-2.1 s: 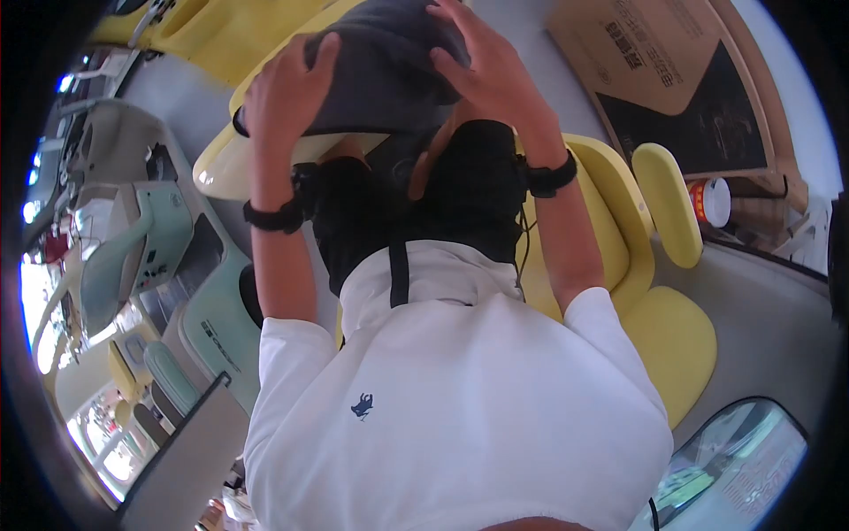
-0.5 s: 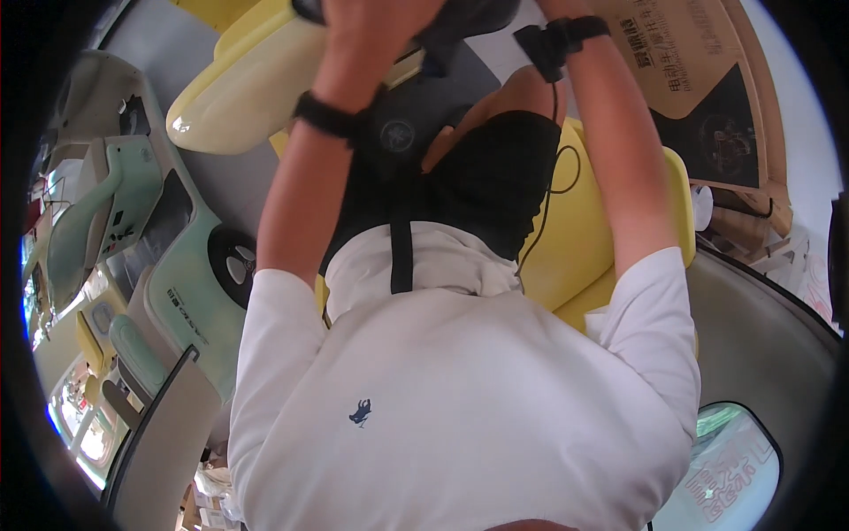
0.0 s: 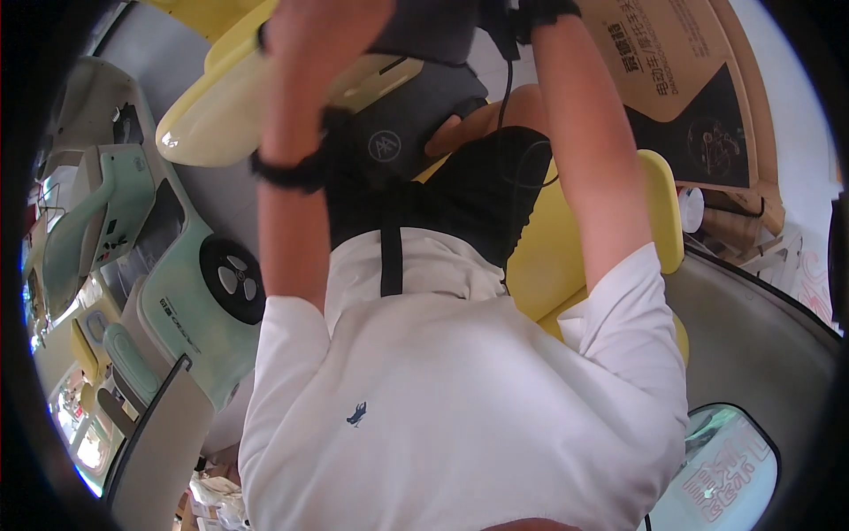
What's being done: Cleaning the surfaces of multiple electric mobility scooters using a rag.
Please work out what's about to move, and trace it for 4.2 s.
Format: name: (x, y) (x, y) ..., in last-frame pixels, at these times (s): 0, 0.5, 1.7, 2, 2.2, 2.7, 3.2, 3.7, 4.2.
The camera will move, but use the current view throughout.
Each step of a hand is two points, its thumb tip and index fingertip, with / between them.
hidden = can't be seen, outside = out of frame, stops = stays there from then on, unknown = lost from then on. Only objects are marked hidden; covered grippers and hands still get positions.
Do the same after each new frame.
gray and blue cleaning rag: (427, 29) (404, 35) (311, 79) (264, 99) (267, 133) (216, 131) (227, 156) (218, 142) (267, 98)
left hand: outside outside (192, 110)/(196, 91) (218, 137)/(210, 121) (255, 140)/(257, 129) (192, 124)/(182, 108) (167, 121)/(197, 99) (177, 142)/(167, 120) (260, 90)/(229, 58)
right hand: outside outside (218, 86)/(236, 71) (240, 142)/(221, 123) (278, 167)/(258, 157) (258, 179)/(242, 142) (267, 209)/(272, 192) (244, 175)/(241, 185) (269, 146)/(265, 106)

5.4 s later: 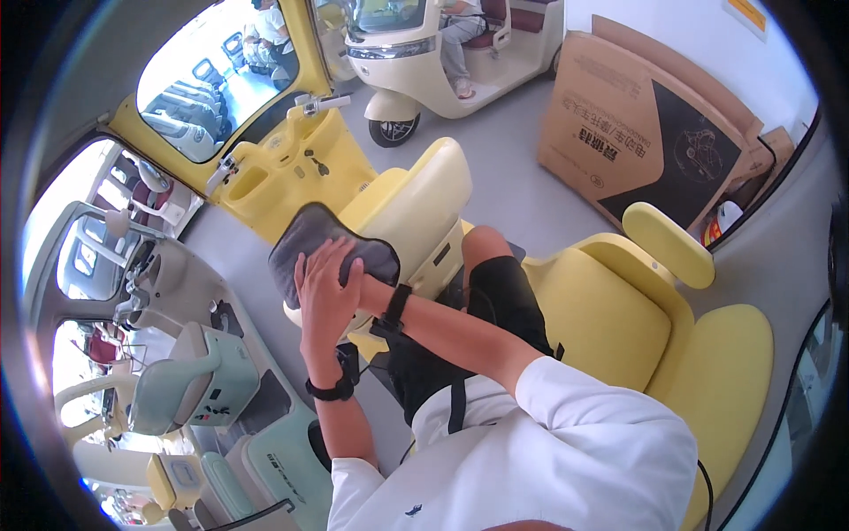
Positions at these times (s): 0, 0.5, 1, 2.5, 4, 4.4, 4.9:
gray and blue cleaning rag: (325, 252) (360, 253) (356, 291) (338, 280) (330, 299) (336, 293) (417, 241)
left hand: (357, 262)/(351, 241) (329, 269)/(323, 264) (328, 287)/(326, 272) (337, 328)/(317, 296) (326, 318)/(319, 295) (323, 308)/(320, 289) (434, 209)/(436, 200)
right hand: (316, 312)/(312, 296) (369, 298)/(366, 278) (332, 263)/(337, 246) (334, 303)/(331, 277) (339, 330)/(330, 300) (350, 329)/(336, 305) (466, 237)/(458, 223)

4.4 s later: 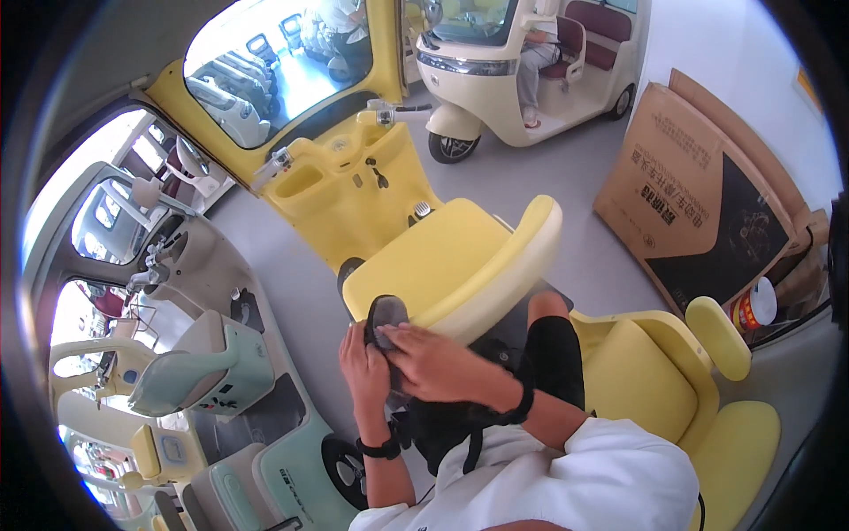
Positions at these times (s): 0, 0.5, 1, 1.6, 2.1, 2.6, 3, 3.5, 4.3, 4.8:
gray and blue cleaning rag: (387, 332) (489, 296) (497, 314) (524, 233) (483, 274) (499, 309) (488, 332) (473, 350) (404, 402) (361, 377)
left hand: (369, 345)/(367, 322) (516, 268)/(518, 258) (471, 314)/(482, 307) (548, 252)/(535, 215) (478, 316)/(472, 278) (499, 346)/(493, 328) (483, 369)/(478, 368) (471, 372)/(462, 363) (387, 397)/(393, 385) (342, 367)/(329, 353)
right hand: (400, 375)/(388, 347) (536, 297)/(532, 282) (490, 364)/(485, 357) (560, 264)/(546, 254) (464, 310)/(485, 284) (478, 339)/(486, 320) (486, 341)/(488, 333) (469, 340)/(462, 321) (422, 404)/(424, 399) (393, 416)/(396, 412)

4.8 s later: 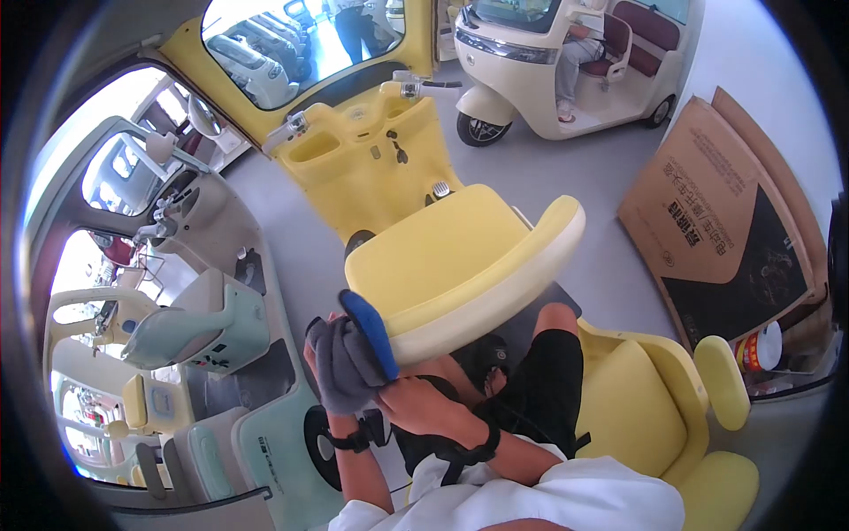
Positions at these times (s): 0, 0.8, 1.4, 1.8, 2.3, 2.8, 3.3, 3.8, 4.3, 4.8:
gray and blue cleaning rag: (352, 356) (505, 299) (386, 336) (471, 289) (370, 337) (450, 309) (383, 335) (463, 292) (495, 271) (418, 319)
left hand: (335, 343)/(324, 327) (483, 299)/(498, 272) (349, 345)/(334, 339) (397, 316)/(392, 299) (330, 362)/(329, 335) (423, 336)/(434, 293) (350, 375)/(357, 348) (462, 309)/(450, 290) (512, 304)/(494, 279) (363, 339)/(367, 332)
right hand: (377, 401)/(381, 397) (513, 305)/(546, 260) (412, 355)/(398, 325) (536, 258)/(535, 250) (376, 374)/(357, 357) (495, 303)/(491, 295) (374, 358)/(376, 344) (458, 348)/(464, 329) (530, 232)/(534, 224) (478, 304)/(467, 281)

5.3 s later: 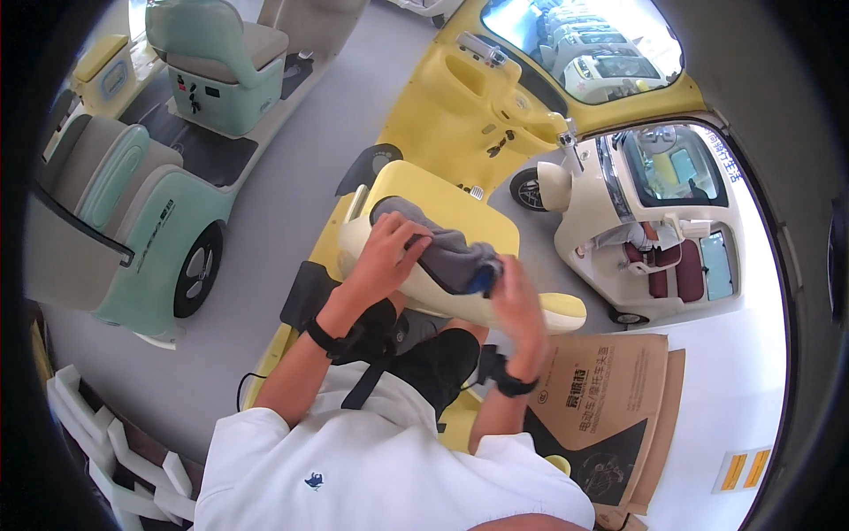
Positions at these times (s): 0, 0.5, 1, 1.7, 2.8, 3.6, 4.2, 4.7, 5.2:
gray and blue cleaning rag: (444, 252) (460, 254) (488, 289) (435, 258) (409, 261) (470, 283) (461, 290) (411, 259) (437, 281)
left hand: (422, 243)/(424, 233) (448, 244)/(442, 242) (488, 343)/(484, 339) (407, 234)/(403, 217) (406, 208)/(385, 189) (510, 257)/(488, 251) (486, 273)/(466, 251) (359, 202)/(367, 193) (437, 226)/(435, 219)
right hand: (499, 281)/(501, 261) (529, 287)/(531, 279) (524, 286)/(531, 276) (422, 269)/(446, 243) (424, 208)/(427, 194) (512, 254)/(514, 239) (495, 261)/(493, 265) (350, 233)/(369, 196) (454, 279)/(465, 264)

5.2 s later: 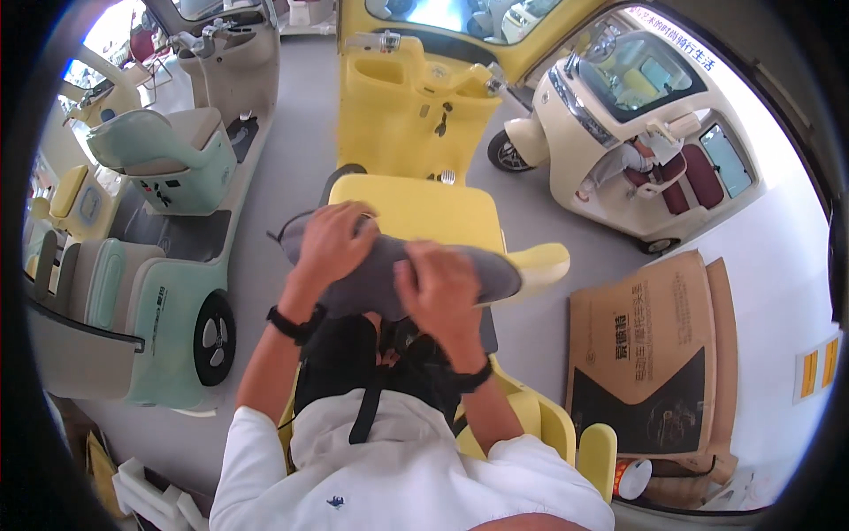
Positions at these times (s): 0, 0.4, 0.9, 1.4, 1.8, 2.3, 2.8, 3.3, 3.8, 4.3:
gray and blue cleaning rag: (391, 276) (475, 270) (478, 256) (430, 254) (422, 262) (397, 262) (484, 270) (433, 272) (405, 252) (474, 261)
left hand: (373, 223)/(374, 217) (548, 255)/(538, 246) (504, 217)/(484, 214) (404, 213)/(389, 215) (397, 215)/(392, 211) (330, 207)/(340, 210) (440, 294)/(430, 251) (370, 272)/(374, 250) (368, 245)/(369, 218) (464, 237)/(447, 231)
right hand: (404, 269)/(411, 250) (558, 239)/(549, 234) (511, 208)/(514, 211) (459, 226)/(477, 225) (442, 225)/(459, 225) (386, 218)/(400, 219) (492, 274)/(500, 255) (450, 258)/(461, 235) (422, 257)/(445, 232) (514, 248)/(520, 235)

